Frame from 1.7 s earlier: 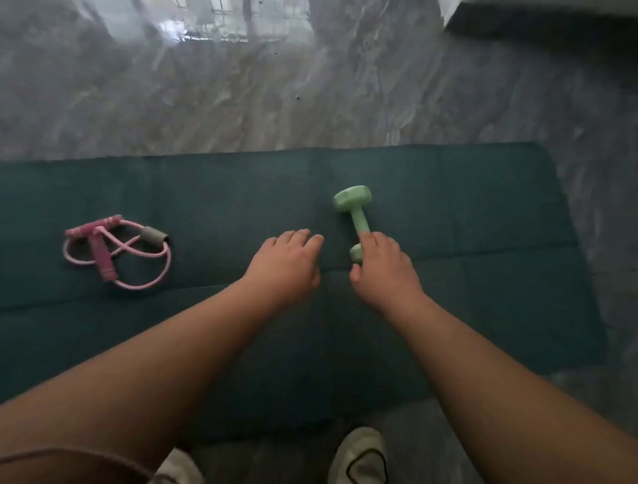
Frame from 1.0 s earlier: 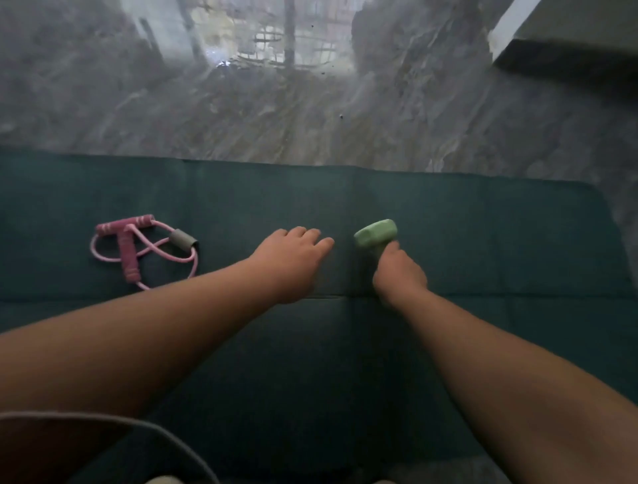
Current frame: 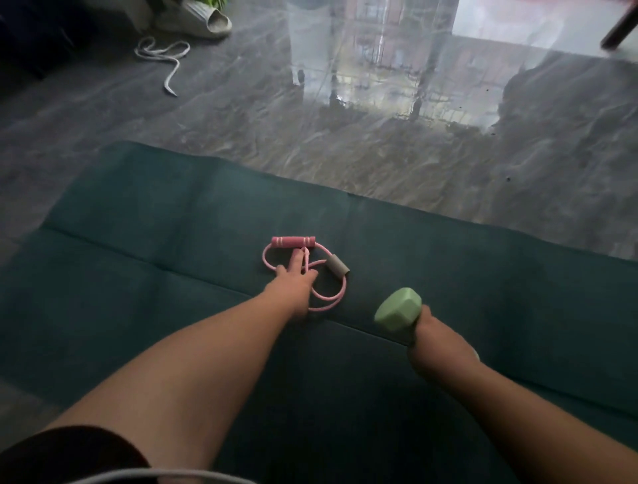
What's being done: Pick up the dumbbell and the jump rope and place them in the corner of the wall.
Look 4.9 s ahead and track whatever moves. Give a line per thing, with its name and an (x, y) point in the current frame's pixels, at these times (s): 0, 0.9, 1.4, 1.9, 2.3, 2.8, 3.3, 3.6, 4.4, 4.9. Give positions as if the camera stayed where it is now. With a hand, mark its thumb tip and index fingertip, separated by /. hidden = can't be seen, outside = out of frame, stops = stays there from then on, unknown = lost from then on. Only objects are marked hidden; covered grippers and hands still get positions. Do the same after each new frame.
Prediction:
green dumbbell: (421, 329) (440, 348) (556, 399) hidden hidden hidden hidden hidden hidden hidden
pink jump rope: (307, 267) (315, 285) (407, 323) hidden hidden hidden hidden hidden hidden hidden
left hand: (295, 299)/(313, 273) (303, 306)/(318, 271) (394, 316)/(391, 303) unknown
right hand: (418, 339)/(414, 315) (441, 357)/(434, 336) (549, 418)/(538, 381) unknown

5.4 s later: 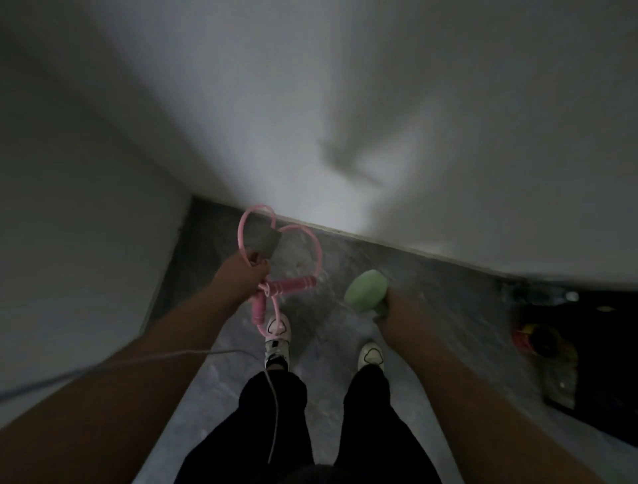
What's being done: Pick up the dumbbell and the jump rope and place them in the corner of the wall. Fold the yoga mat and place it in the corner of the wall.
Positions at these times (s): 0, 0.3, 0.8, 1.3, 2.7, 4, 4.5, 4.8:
green dumbbell: (377, 304) (362, 293) (356, 265) (354, 255) (357, 252) (357, 252) hidden hidden
pink jump rope: (275, 267) (298, 253) (315, 252) (315, 247) (308, 247) (308, 247) (308, 247) hidden
left hand: (266, 269)/(267, 271) (295, 247)/(293, 250) (314, 248)/(312, 249) (313, 257)/(316, 235) (311, 262)/(320, 245) outside outside outside
right hand: (373, 322)/(374, 299) (361, 302)/(361, 289) (356, 270)/(355, 261) (352, 254)/(352, 250) (348, 262)/(350, 254) (16, 277)/outside outside outside

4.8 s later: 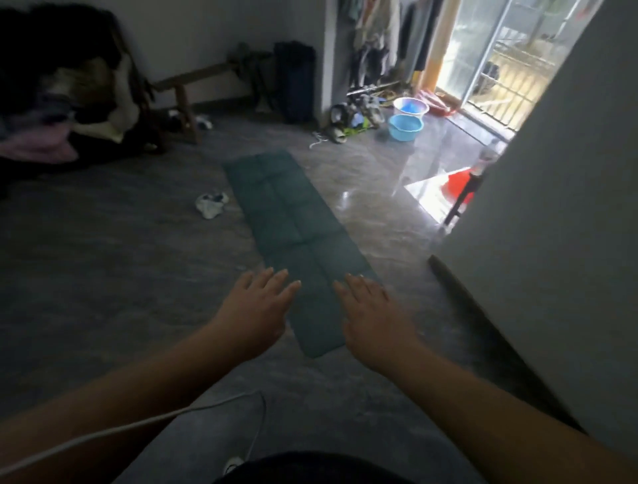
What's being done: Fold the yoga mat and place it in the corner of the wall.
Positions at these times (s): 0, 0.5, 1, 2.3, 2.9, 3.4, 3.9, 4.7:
left hand: (275, 332)/(288, 291) (96, 283)/(107, 250) (128, 192)/(134, 175) (201, 117)/(215, 116) (245, 134)/(259, 136) (268, 197)/(278, 199) (266, 243)/(280, 242) (269, 241)/(280, 241)
right hand: (345, 319)/(340, 282) (158, 287)/(154, 262) (176, 196)/(172, 181) (223, 128)/(235, 124) (253, 144)/(266, 145) (267, 208)/(277, 209) (268, 252)/(278, 248) (266, 255)/(275, 253)

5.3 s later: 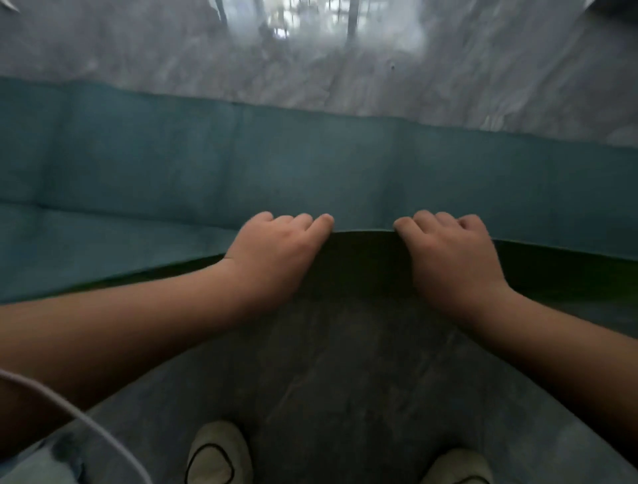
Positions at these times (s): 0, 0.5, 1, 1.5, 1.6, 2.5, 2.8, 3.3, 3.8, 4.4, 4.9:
green and teal yoga mat: (329, 215) (351, 176) (352, 183) (339, 182) (338, 182) (334, 215) (329, 248) (381, 255) (493, 269) (462, 258) (363, 250)
left hand: (298, 255)/(320, 223) (336, 149)/(349, 98) (313, 244)/(325, 213) (314, 241)/(326, 214) (314, 242)/(327, 214) (263, 268)/(308, 236) (269, 310)/(312, 277) (401, 292)/(407, 252) (477, 314)/(488, 274) (433, 315)/(443, 282) (399, 296)/(403, 260)
right hand: (416, 250)/(399, 225) (393, 207)/(392, 152) (413, 263)/(409, 226) (408, 252)/(384, 216) (402, 248)/(374, 217) (415, 292)/(373, 257) (418, 332)/(381, 296) (489, 314)/(490, 276) (588, 320)/(630, 306) outside (541, 318)/(559, 287)

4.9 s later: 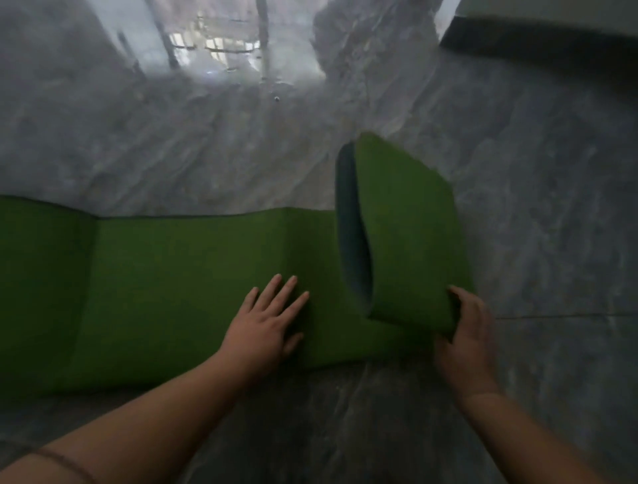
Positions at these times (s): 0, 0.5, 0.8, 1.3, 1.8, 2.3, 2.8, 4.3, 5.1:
green and teal yoga mat: (249, 289) (216, 291) (211, 293) (253, 292) (271, 294) (214, 291) (206, 289) (369, 262) (175, 274)
left hand: (302, 331)/(305, 290) (254, 346)/(253, 303) (286, 363)/(295, 310) (307, 358)/(341, 328) (306, 366)/(336, 338) (254, 376)/(261, 325) (232, 369)/(240, 329) (451, 326)/(493, 286) (153, 293)/(134, 260)
right hand: (437, 330)/(450, 293) (341, 378)/(335, 325) (330, 368)/(323, 334) (405, 342)/(403, 316) (417, 350)/(410, 306) (303, 371)/(314, 314) (320, 360)/(317, 306) (526, 293)/(574, 246) (230, 377)/(221, 317)

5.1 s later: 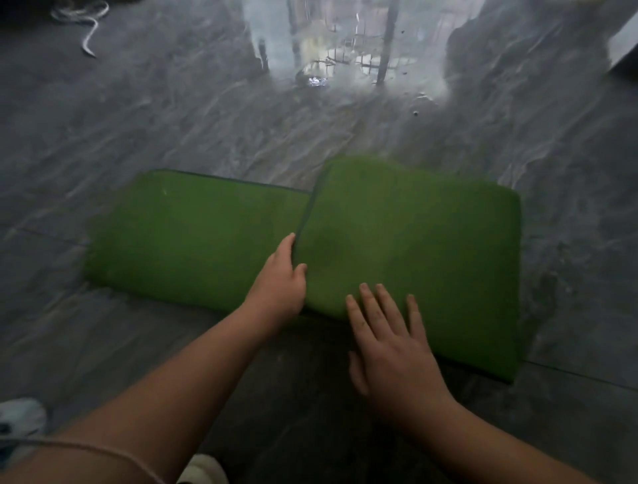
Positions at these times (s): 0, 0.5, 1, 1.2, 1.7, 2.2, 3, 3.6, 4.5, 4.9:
green and teal yoga mat: (324, 254) (284, 256) (278, 252) (277, 251) (278, 254) (276, 254) (359, 279) (364, 288) (367, 158) (329, 185)
left hand: (303, 265)/(290, 235) (326, 317)/(322, 273) (356, 336)/(376, 304) (358, 336)/(376, 302) (321, 333)/(328, 292) (317, 331)/(328, 292) (401, 367)/(420, 326) (312, 344)/(322, 304) (368, 155)/(372, 35) (327, 169)/(328, 3)
right hand: (355, 355)/(355, 301) (393, 364)/(362, 322) (403, 361)/(401, 314) (408, 357)/(398, 313) (420, 329)/(425, 301) (418, 318)/(442, 310) (540, 368)/(556, 328) (375, 375)/(363, 325) (451, 97)/(466, 51) (433, 139)/(430, 96)

